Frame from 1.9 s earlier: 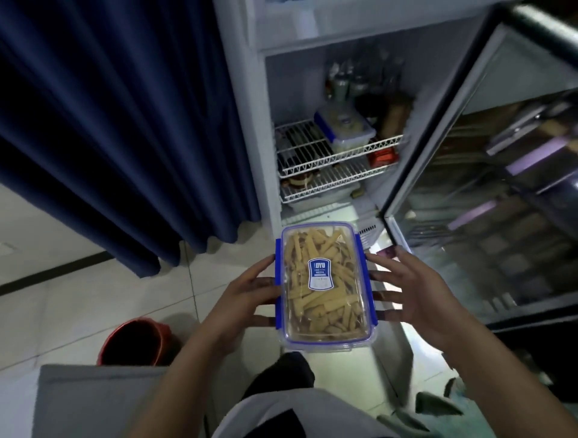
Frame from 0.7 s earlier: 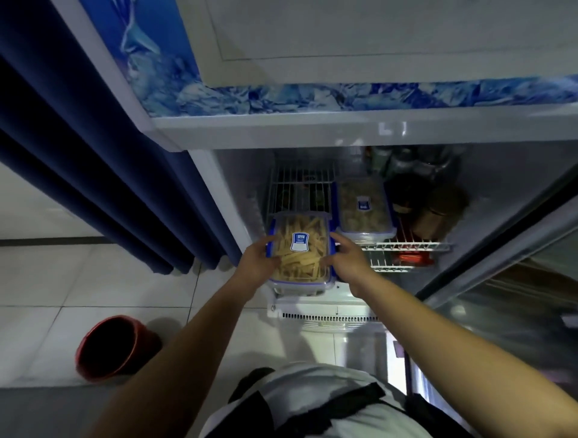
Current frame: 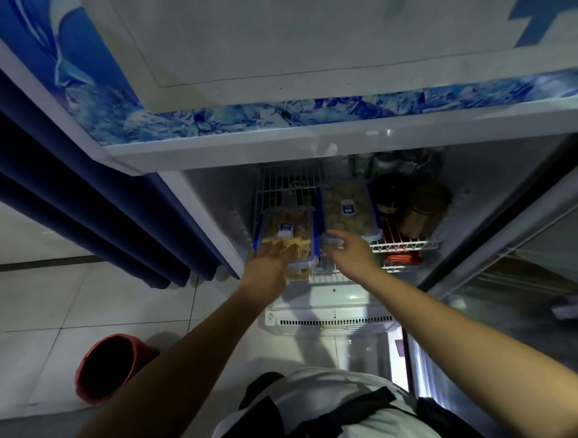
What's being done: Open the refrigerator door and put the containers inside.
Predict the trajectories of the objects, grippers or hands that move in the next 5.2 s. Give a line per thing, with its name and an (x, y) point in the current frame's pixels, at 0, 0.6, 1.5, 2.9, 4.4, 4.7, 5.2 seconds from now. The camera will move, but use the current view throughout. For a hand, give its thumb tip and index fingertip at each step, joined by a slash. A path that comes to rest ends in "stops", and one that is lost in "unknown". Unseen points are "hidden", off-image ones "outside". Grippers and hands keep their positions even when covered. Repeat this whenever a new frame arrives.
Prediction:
clear blue-clip container of yellow food strips: (286, 238) (289, 214) (288, 212) (230, 291) hidden hidden hidden
clear blue-clip container of pale food pieces: (349, 211) (348, 211) (349, 211) (300, 291) hidden hidden hidden
glass refrigerator door: (515, 303) (515, 303) (515, 303) outside (319, 389) (302, 299) (290, 287)
left hand: (279, 277)/(294, 245) (278, 255)/(299, 220) (283, 258)/(297, 227) outside (157, 375)/(107, 294) (180, 232)/(130, 185) (180, 221)/(136, 171)
right hand: (323, 244)/(325, 227) (346, 269)/(350, 231) (346, 276)/(350, 233) unknown

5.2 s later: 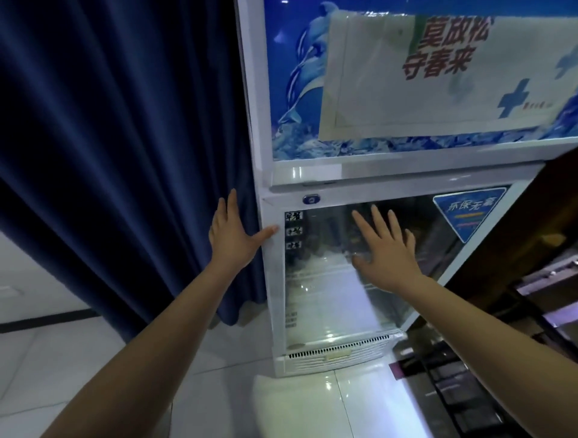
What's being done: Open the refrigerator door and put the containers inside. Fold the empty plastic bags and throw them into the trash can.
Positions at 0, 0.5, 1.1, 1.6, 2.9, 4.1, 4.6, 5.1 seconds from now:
left hand: (277, 226)/(231, 192) (243, 410)/(194, 390) outside unknown
right hand: (349, 257)/(355, 212) (282, 376)/(272, 335) outside unknown

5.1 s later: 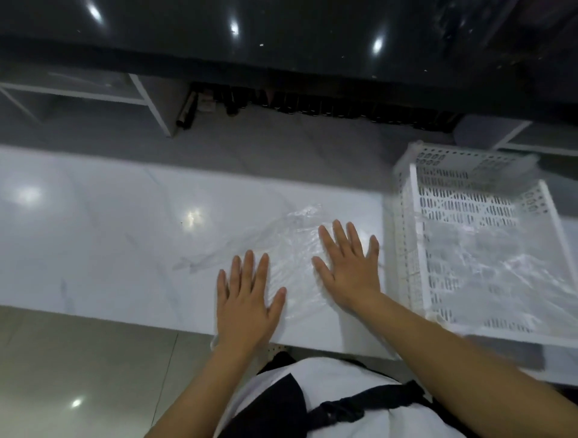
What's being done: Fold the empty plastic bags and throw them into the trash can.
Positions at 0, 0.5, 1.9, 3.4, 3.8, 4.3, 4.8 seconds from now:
clear plastic bag: (287, 266) (243, 260) (243, 260) (278, 269) (274, 271) (279, 276) (282, 269)
clear plastic bag: (497, 275) (497, 275) (560, 225) (292, 260) (281, 260) (285, 275) (287, 267)
left hand: (281, 290)/(262, 257) (389, 245)/(380, 209) outside (284, 312)/(276, 275) (291, 238)/(290, 209) (259, 271)/(226, 253) (291, 294)/(264, 267)
right hand: (318, 255)/(326, 227) (433, 279)/(438, 227) outside (337, 247)/(334, 251) (298, 226)/(296, 198) (307, 242)/(308, 210) (310, 263)/(313, 230)

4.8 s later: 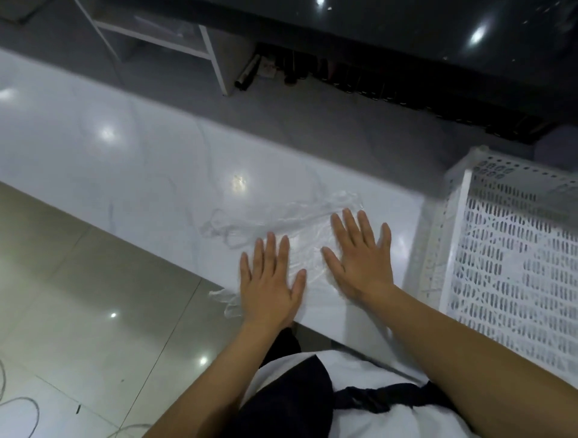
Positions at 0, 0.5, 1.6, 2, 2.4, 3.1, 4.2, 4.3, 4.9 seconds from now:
clear plastic bag: (305, 251) (294, 248) (290, 236) (291, 229) (287, 235) (288, 235) (242, 252) (229, 262) (218, 262)
clear plastic bag: (305, 246) (292, 245) (285, 237) (288, 229) (283, 234) (285, 235) (233, 253) (218, 264) (208, 268)
left hand: (300, 271)/(281, 239) (261, 312)/(280, 275) (240, 212)/(241, 219) (302, 235)/(304, 206) (297, 240)/(295, 211) (293, 223)/(294, 197) (216, 263)/(177, 235) (189, 271)/(138, 269) (196, 276)/(189, 267)
right hand: (327, 247)/(339, 216) (327, 247)/(339, 215) (345, 239)/(346, 231) (341, 228)/(346, 226) (315, 221)/(322, 197) (321, 219)/(328, 194) (270, 254)/(289, 224) (254, 260)/(266, 227) (230, 299)/(234, 258)

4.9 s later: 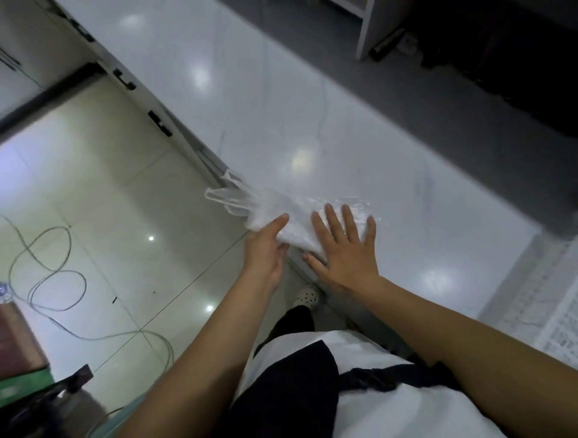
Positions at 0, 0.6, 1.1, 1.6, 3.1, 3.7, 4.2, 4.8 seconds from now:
clear plastic bag: (296, 217) (358, 199) (377, 234) (364, 230) (359, 230) (369, 221) (493, 386) outside
clear plastic bag: (296, 217) (358, 199) (377, 234) (364, 230) (359, 230) (369, 221) (493, 386) outside
left hand: (288, 218)/(281, 209) (328, 239)/(344, 206) (323, 263)/(352, 250) (336, 246)/(349, 233) (346, 197)/(329, 182) (356, 202)/(361, 201) (514, 357)/(535, 359) outside
right hand: (306, 252)/(318, 217) (331, 267)/(333, 228) (399, 261)/(419, 235) (362, 230)/(367, 202) (378, 219)/(392, 196) (389, 223)/(413, 199) (528, 370)/(531, 368) outside

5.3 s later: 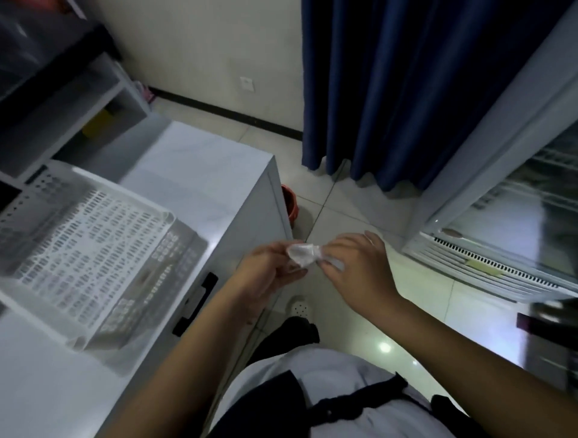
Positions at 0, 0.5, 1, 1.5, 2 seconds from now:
clear plastic bag: (309, 255) (310, 174) (336, 139) (329, 150) (270, 179)
clear plastic bag: (309, 255) (310, 174) (336, 139) (329, 150) (270, 179)
left hand: (292, 267)/(309, 250) (305, 177)/(308, 168) (328, 146)/(328, 143) (323, 162)/(322, 161) (273, 187)/(273, 185)
right hand: (322, 266)/(320, 258) (316, 171)/(314, 162) (342, 128)/(342, 132) (339, 136)/(331, 133) (328, 174)/(325, 169)

